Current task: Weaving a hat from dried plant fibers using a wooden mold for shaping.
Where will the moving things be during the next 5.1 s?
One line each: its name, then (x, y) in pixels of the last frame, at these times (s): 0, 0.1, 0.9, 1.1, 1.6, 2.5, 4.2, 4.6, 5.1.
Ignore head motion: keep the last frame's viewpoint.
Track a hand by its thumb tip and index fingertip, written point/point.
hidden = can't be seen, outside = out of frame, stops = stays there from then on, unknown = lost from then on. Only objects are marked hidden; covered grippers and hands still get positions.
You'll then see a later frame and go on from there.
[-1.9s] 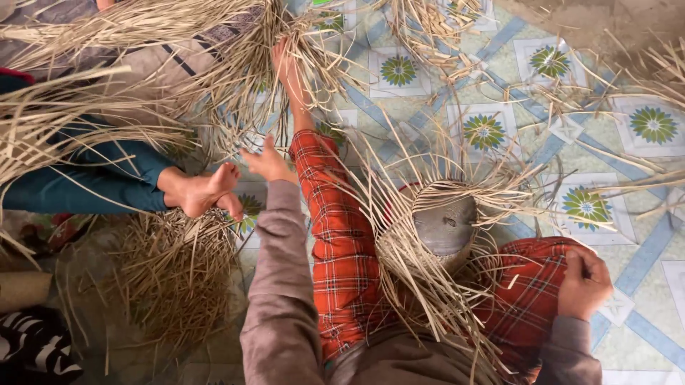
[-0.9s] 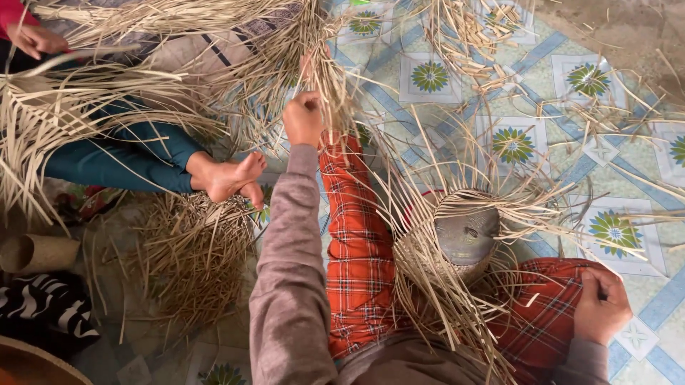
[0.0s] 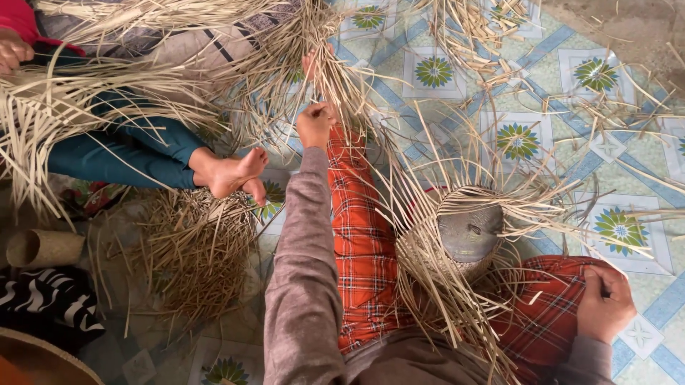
long dried fiber strip: hidden hidden hidden hidden hidden (462, 185) (419, 193) (577, 263) (556, 253)
left hand: (326, 111)/(327, 104) (332, 113)/(331, 108) (338, 112)/(336, 115) (339, 109)/(336, 116) (362, 114)/(361, 110) (557, 331)/(553, 327) unknown
right hand: (591, 272)/(591, 270) (591, 272)/(591, 270) (588, 274)/(589, 269) (589, 275)/(589, 272) (589, 271)/(591, 267) (543, 329)/(566, 322) (666, 374)/(677, 383) (569, 333)/(559, 321) (556, 330)/(561, 318)

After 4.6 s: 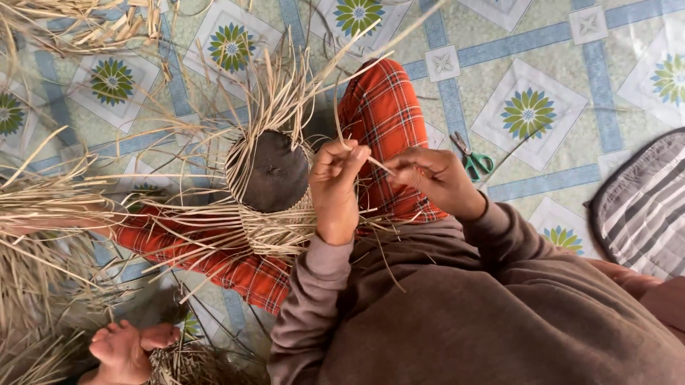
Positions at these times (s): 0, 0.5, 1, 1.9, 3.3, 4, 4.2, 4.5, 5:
long dried fiber strip: (339, 123) (325, 131) (329, 145) (287, 154) (288, 147) (289, 147) (289, 147) (290, 155) (318, 142)
left hand: (360, 153)/(354, 146) (347, 147)/(341, 140) (308, 146)/(308, 146) (379, 170)/(381, 156) (375, 197)/(371, 193) (377, 198)/(372, 193) (378, 195)/(371, 191) (376, 187)/(369, 183) (362, 199)/(363, 190)
right hand: (398, 172)/(389, 168) (396, 175)/(392, 160) (450, 129)/(450, 130) (392, 169)/(390, 153) (393, 207)/(389, 204) (394, 205)/(390, 203) (392, 203)/(388, 200) (391, 196)/(388, 193) (375, 194)/(370, 192)

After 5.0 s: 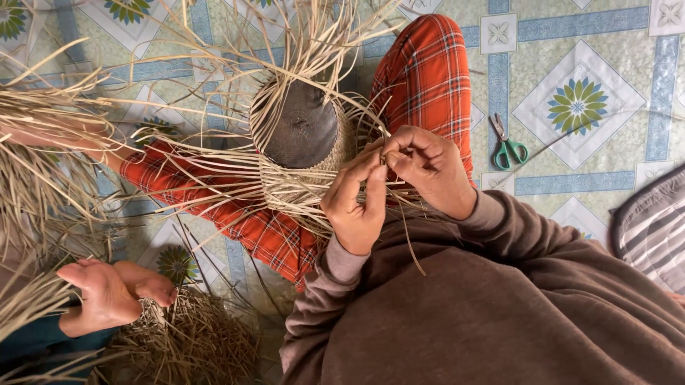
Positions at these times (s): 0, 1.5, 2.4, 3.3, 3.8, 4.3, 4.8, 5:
long dried fiber strip: (337, 95) (323, 95) (272, 174) (291, 111) (345, 130) (387, 121) (361, 140) (359, 136)
left hand: (379, 163)/(381, 154) (354, 166)/(352, 161) (221, 197)/(221, 194) (326, 160)/(358, 158) (298, 148)/(299, 148) (327, 138)/(326, 147) (323, 146)/(321, 147) (302, 151)/(299, 151)
right hand: (391, 161)/(387, 159) (380, 145)/(371, 141) (545, 36)/(553, 24) (366, 153)/(363, 149) (500, 81)/(493, 86) unknown

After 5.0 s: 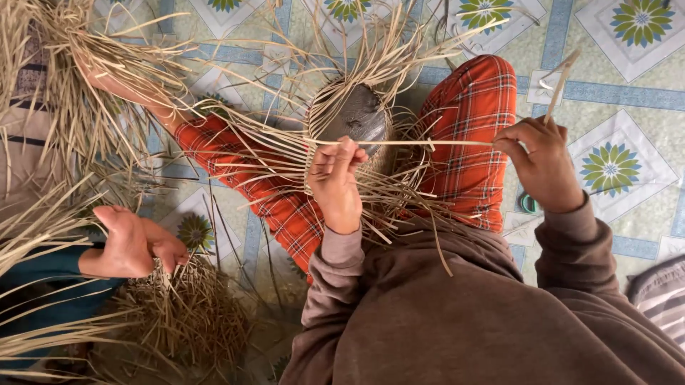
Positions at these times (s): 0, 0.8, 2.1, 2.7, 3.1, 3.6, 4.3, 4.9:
long dried fiber strip: (401, 142) (336, 169) (312, 183) (298, 182) (322, 172) (416, 194) (429, 176) (406, 149)
left hand: (347, 144)/(344, 144) (272, 180)/(260, 187) (186, 209)/(188, 195) (168, 220)/(171, 218) (378, 173)/(378, 169) (382, 188)/(383, 183) (420, 189)/(423, 170) (422, 198)/(436, 195)
right hand: (492, 142)/(496, 141) (421, 156)/(422, 157) (471, 141)/(465, 147) (542, 121)/(533, 133) (515, 145)/(512, 133) (435, 189)/(430, 186) (451, 178)/(452, 175) (461, 201)/(455, 199)

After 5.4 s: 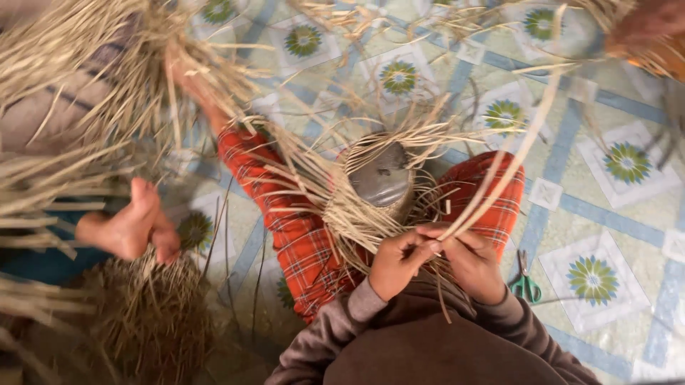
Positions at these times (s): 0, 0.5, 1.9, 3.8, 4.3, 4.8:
long dried fiber strip: (503, 182) (420, 199) (484, 190) (184, 265) (263, 245) (253, 247)
left hand: (433, 246)/(419, 261) (303, 211)/(323, 217) (394, 235)/(394, 225) (209, 298)/(205, 289) (284, 285)/(263, 278) (249, 282)/(261, 296)
right hand: (441, 240)/(429, 232) (492, 205)/(501, 181) (420, 235)/(406, 228) unknown

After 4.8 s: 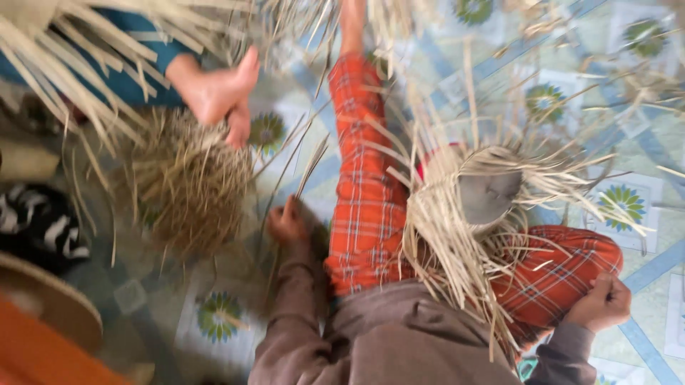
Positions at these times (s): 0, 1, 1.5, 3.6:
long dried fiber strip: hidden hidden (358, 30) (434, 66)
left hand: (290, 197)/(291, 215) (362, 77)/(360, 71) (386, 68)/(379, 48) (419, 133)/(419, 140)
right hand: (609, 275)/(606, 274) (602, 278)/(604, 278) (605, 278)/(607, 278) outside

